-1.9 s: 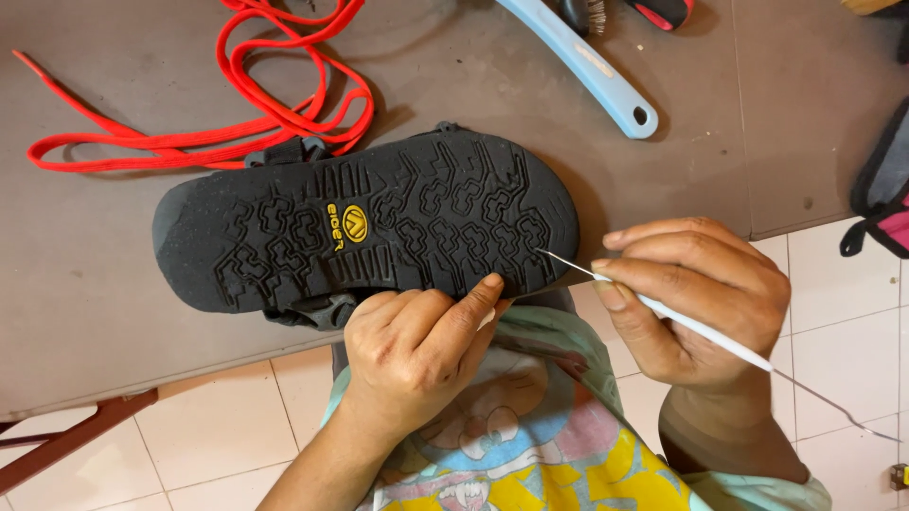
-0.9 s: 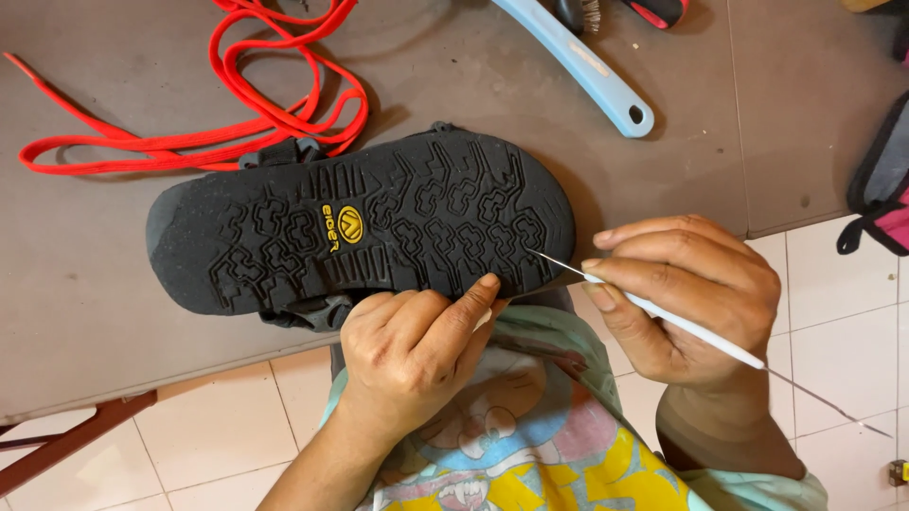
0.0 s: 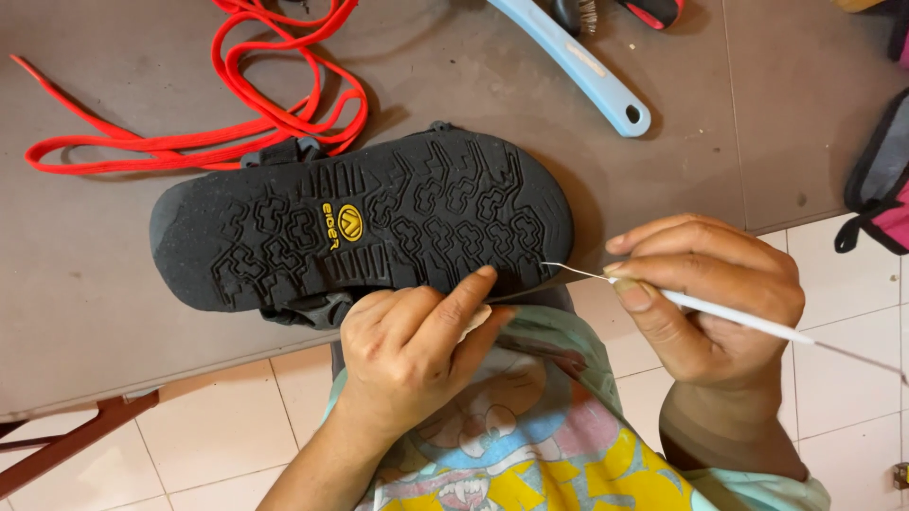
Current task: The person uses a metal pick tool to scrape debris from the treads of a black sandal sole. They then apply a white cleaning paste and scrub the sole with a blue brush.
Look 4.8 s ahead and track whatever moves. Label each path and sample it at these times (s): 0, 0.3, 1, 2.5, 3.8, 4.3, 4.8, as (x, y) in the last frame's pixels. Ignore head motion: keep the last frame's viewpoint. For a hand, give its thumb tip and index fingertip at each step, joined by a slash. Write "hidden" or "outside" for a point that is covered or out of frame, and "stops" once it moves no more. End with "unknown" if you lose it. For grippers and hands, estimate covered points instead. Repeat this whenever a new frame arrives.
metal pick with white handle: (727, 312) (669, 350) (693, 333) (691, 311) (679, 284) (701, 337) (703, 278)
crumpled white tissue: (476, 321) (459, 328) (462, 336) hidden hidden hidden hidden
left hand: (508, 306)/(488, 272) (454, 383)/(465, 247) (439, 376)/(460, 259) (506, 290)/(487, 284) stops
right hand: (627, 279)/(616, 273) (591, 356)/(563, 326) (614, 322)/(600, 301) (598, 272)/(592, 265) (597, 239)/(594, 225) (608, 282)/(607, 283) (627, 231)/(621, 224)

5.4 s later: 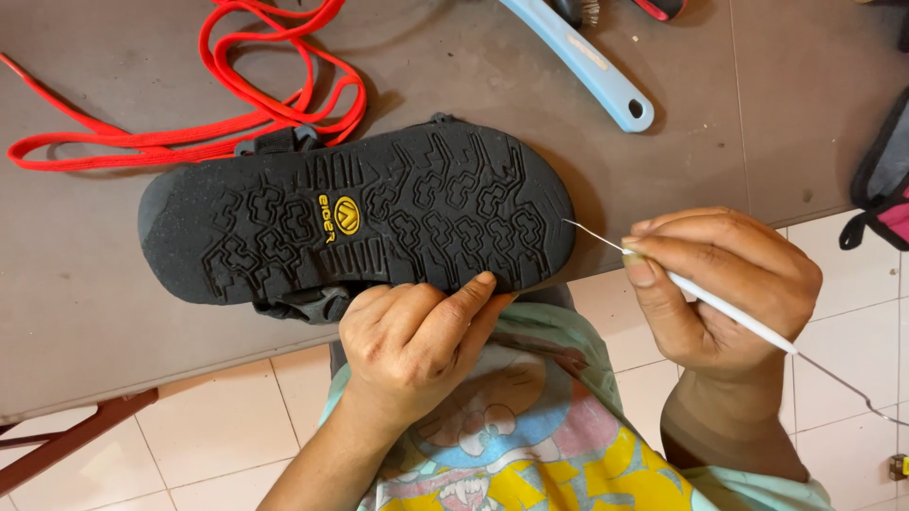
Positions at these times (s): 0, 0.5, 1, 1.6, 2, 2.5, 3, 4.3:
metal pick with white handle: (720, 304) (717, 315) (710, 282) (726, 302) (735, 333) (707, 351) (667, 356) (635, 380)
left hand: (505, 287)/(485, 283) (505, 288)/(488, 283) (504, 287)/(486, 284) (503, 288)/(486, 285) (504, 287)/(486, 284) (504, 289)/(487, 283) (502, 291)/(489, 281) (445, 314)/(428, 287)
right hand: (637, 248)/(631, 244) (634, 259)/(632, 258) (635, 227)/(631, 221) (646, 238)/(639, 244) (641, 284)/(632, 275) (624, 305)/(613, 298) (590, 321)/(576, 307) (562, 337)/(552, 323)

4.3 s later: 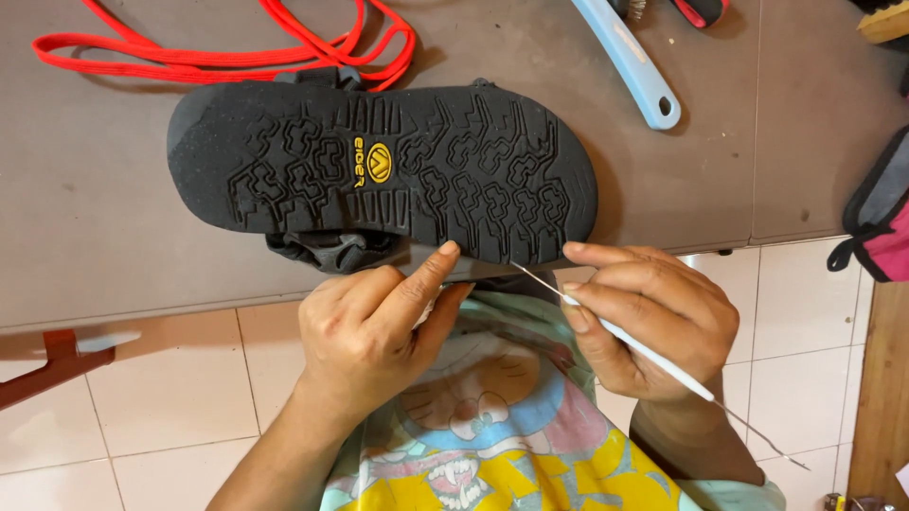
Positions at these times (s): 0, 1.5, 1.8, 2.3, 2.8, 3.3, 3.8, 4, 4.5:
metal pick with white handle: (646, 352) (627, 347) (609, 356) (610, 353) (611, 391) (600, 404) (623, 381) (635, 363) (650, 314)
crumpled white tissue: hidden (472, 351) (463, 357) (463, 343) (455, 348) (447, 347) (442, 341) (439, 342) (285, 296)
left hand: (458, 279)/(449, 248) (466, 360)/(481, 317) (465, 359)/(458, 340) (445, 335)/(467, 322) (454, 332)/(446, 312) (446, 309)/(443, 315) (441, 311)/(441, 302) (439, 314)/(440, 301) (263, 271)/(265, 270)
right hand: (581, 304)/(568, 295) (568, 352)/(546, 327) (547, 359)/(527, 335) (566, 359)/(536, 333) (544, 370)/(526, 346) (521, 379)/(512, 357) (551, 373)/(537, 346) (576, 365)/(551, 339) (585, 280)/(580, 261)

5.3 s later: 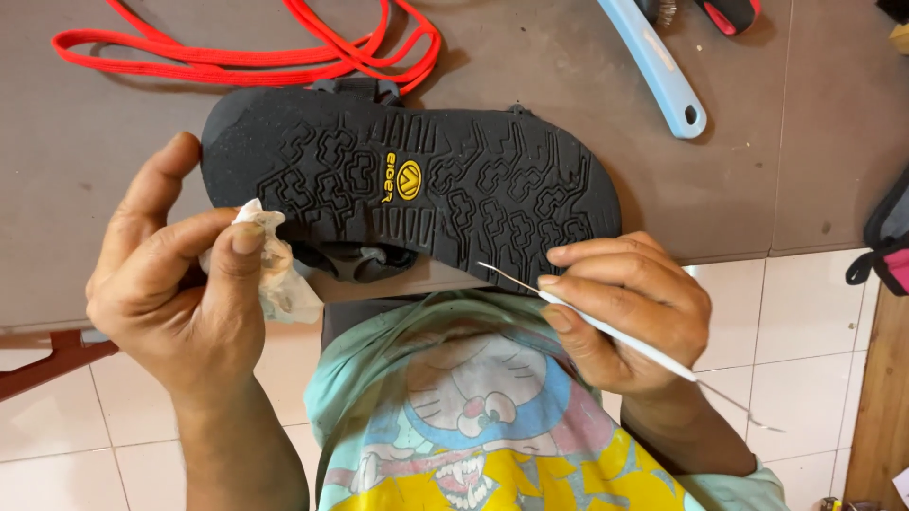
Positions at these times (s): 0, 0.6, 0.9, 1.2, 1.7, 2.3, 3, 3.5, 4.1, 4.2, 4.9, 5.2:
metal pick with white handle: (622, 338) (596, 339) (602, 343) (593, 339) (559, 330) (568, 315) (576, 314) (534, 321) (544, 320) (545, 320) (486, 319) (472, 314)
right hand: (554, 306)/(549, 287) (528, 307)/(523, 290) (530, 316)/(523, 304) (520, 303)/(517, 290) (484, 282)/(484, 269) (489, 273)/(488, 262) (504, 269)/(508, 257) (456, 279)/(458, 264) (464, 268)/(467, 266) (466, 272)/(468, 265) (401, 277)/(406, 266) (395, 279)/(398, 261)

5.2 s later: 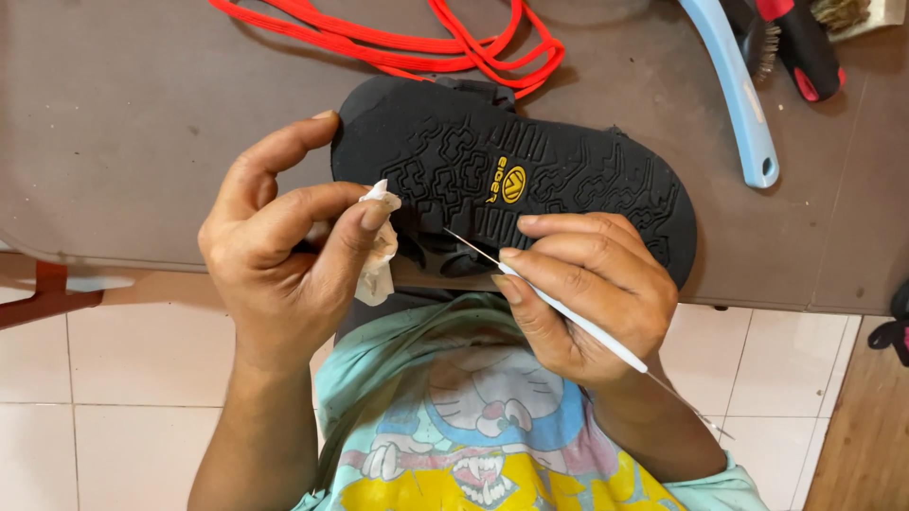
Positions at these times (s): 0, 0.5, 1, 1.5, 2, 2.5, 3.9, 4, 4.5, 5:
metal pick with white handle: (579, 321) (592, 320) (592, 331) (582, 321) (555, 321) (551, 317) (709, 397) (702, 400) (857, 286) (853, 264)
crumpled white tissue: (378, 246) (378, 246) (377, 246) (371, 243) (364, 243) (358, 241) (521, 397) (521, 399) (422, 235) (401, 198)
left hand: (376, 197)/(371, 200) (375, 196)/(373, 201) (376, 194)/(372, 203) (362, 195)/(362, 201) (356, 192)/(356, 198) (344, 184)/(352, 213) (464, 406)/(476, 354) (478, 403)/(478, 380) (377, 218)/(349, 232) (353, 176)/(321, 154)
right hand: (508, 278)/(505, 262) (516, 279)/(512, 263) (520, 284)/(519, 270) (513, 273)/(508, 260) (481, 276)/(481, 256) (474, 277)/(475, 258) (649, 392)/(609, 355) (646, 402)/(609, 367) (808, 250)/(766, 242) (772, 230)/(743, 233)

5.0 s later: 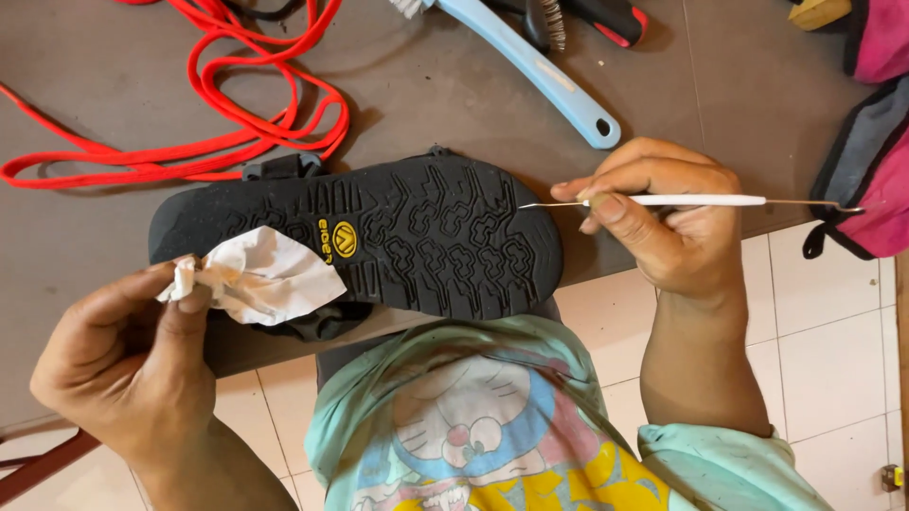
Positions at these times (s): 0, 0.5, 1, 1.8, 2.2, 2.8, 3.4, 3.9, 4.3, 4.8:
metal pick with white handle: (682, 200) (681, 204) (659, 241) (654, 244) (659, 243) (655, 233) (630, 235) (628, 239) (616, 216) (626, 239)
left hand: (195, 279)/(157, 271) (206, 279)/(166, 269) (209, 279)/(169, 267) (211, 277)/(174, 264) stops
right hand: (593, 193)/(580, 201) (606, 179)/(590, 176) (576, 220)/(572, 211) (579, 213)/(575, 202) (586, 222)/(577, 216) (592, 205)/(584, 192) (553, 203)/(549, 195) (551, 202)/(547, 197) (541, 180)/(544, 167) (550, 204)/(548, 199)

